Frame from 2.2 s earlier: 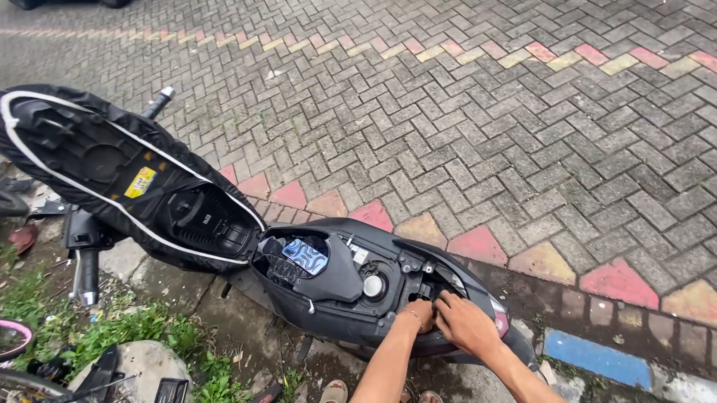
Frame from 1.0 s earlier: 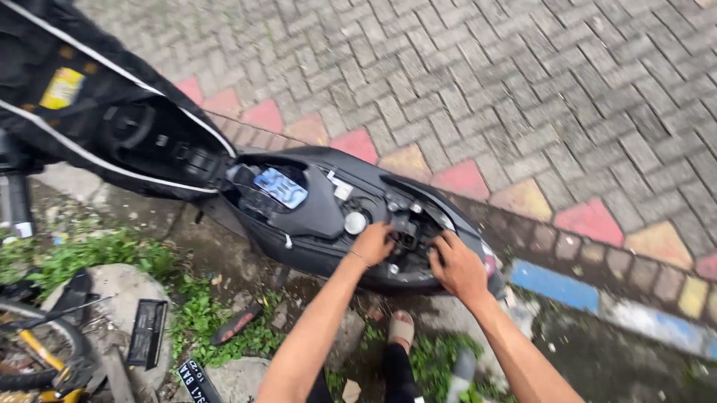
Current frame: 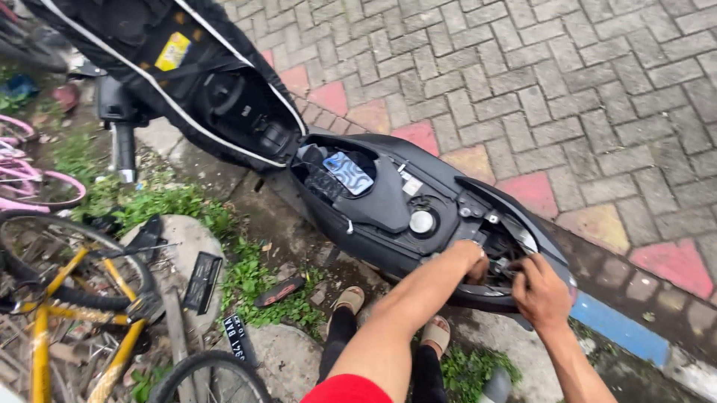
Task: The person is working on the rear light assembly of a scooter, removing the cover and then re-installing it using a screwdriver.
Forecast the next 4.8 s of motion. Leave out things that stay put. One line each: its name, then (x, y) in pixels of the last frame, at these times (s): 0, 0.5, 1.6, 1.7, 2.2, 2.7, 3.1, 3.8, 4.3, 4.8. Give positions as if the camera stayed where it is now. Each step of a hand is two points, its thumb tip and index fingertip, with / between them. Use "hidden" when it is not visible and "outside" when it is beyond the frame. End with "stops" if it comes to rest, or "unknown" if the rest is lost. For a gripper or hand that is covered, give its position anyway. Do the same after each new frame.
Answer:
small metal screw: hidden hidden hidden hidden hidden hidden hidden hidden (438, 196) (466, 218)
left hand: (473, 280)/(472, 284) (471, 282)/(475, 289) (481, 313)/(483, 314) (471, 311)/(471, 313) (469, 292)/(470, 288) (467, 285)/(476, 283) (475, 282)/(480, 283) (442, 208)/(441, 201) (435, 199)/(437, 192) (460, 223)/(470, 212)
right hand: (521, 270)/(513, 270) (520, 272)/(513, 274) (522, 274)/(521, 275) (522, 271)/(521, 273) (515, 271)/(512, 275) (514, 271)/(512, 272) (515, 271)/(513, 272) (512, 267)/(511, 268) (517, 258)/(509, 255) (535, 248)/(537, 239)

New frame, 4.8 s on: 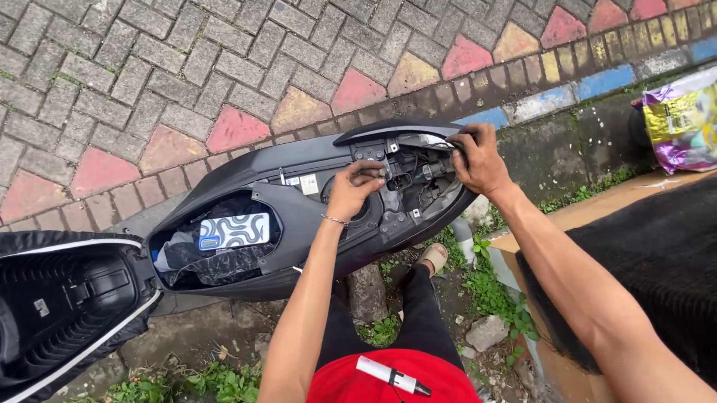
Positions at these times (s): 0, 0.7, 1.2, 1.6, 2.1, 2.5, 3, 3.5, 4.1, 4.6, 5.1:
small metal screw: (383, 172) (432, 172) (440, 175) (443, 173) (442, 175) hidden hidden hidden hidden hidden hidden
left hand: (383, 181)/(381, 165) (432, 179)/(431, 169) (442, 180)/(436, 175) (443, 178)/(437, 174) (444, 178)/(439, 175) (443, 174)/(443, 173) (445, 178)/(445, 174) (440, 179)/(439, 175) (439, 175)/(439, 173) (441, 175)/(438, 173) (436, 177)/(434, 175)

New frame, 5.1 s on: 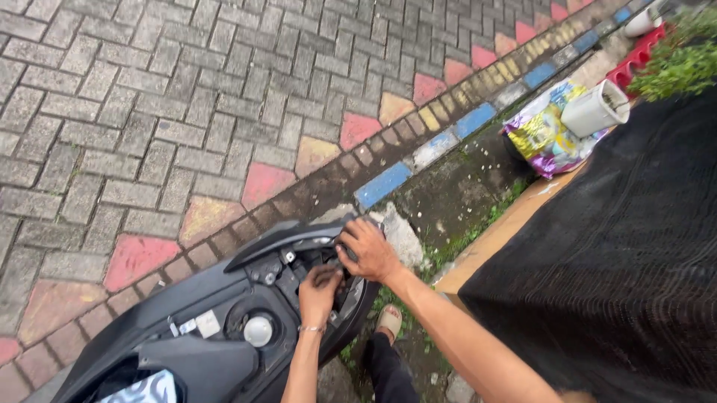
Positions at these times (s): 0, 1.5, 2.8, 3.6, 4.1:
right hand: (335, 249)/(343, 246) (340, 242)/(344, 242) (351, 247)/(340, 245) (349, 248)/(340, 245) (357, 248)/(342, 245)

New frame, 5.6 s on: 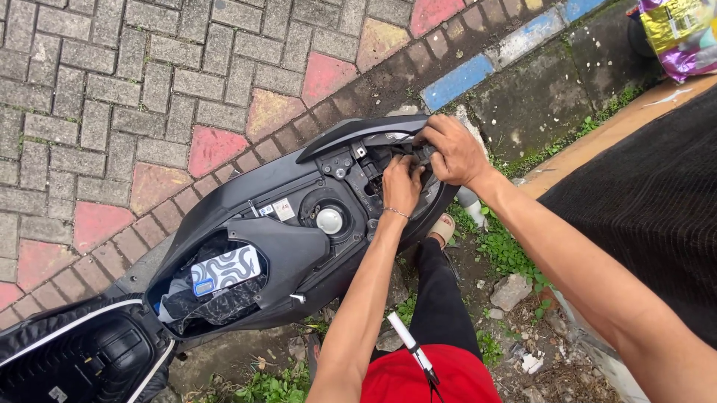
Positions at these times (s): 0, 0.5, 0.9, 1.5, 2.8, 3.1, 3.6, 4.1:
small metal screw: hidden hidden hidden (311, 204) (376, 197) (387, 202) (371, 214) (409, 187)
left hand: (421, 168)/(418, 163) (378, 202)/(379, 193) (307, 205)/(311, 202) (309, 220)/(311, 207) (376, 199)/(369, 190) (387, 206)/(384, 198) (373, 218)/(363, 214) (409, 191)/(411, 183)

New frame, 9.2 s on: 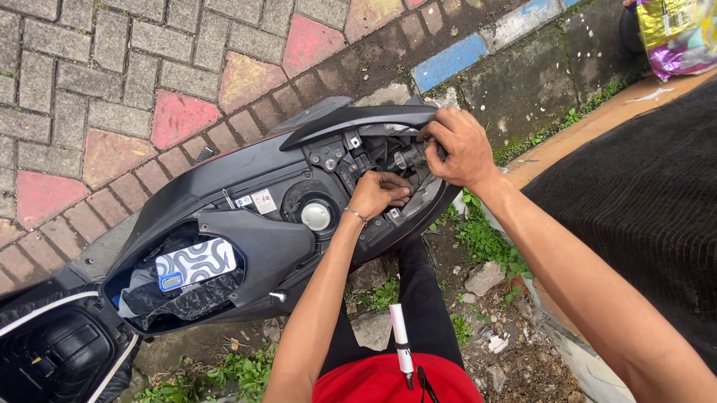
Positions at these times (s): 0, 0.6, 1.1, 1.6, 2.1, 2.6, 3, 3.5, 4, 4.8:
left hand: (412, 191)/(412, 184) (413, 189)/(414, 184) (418, 188)/(416, 185) (412, 183)/(418, 182) (419, 174)/(403, 172) (410, 178)/(411, 178) (416, 179)/(417, 178) (416, 174)/(413, 173) (414, 179)/(413, 176) (294, 211)/(291, 193)

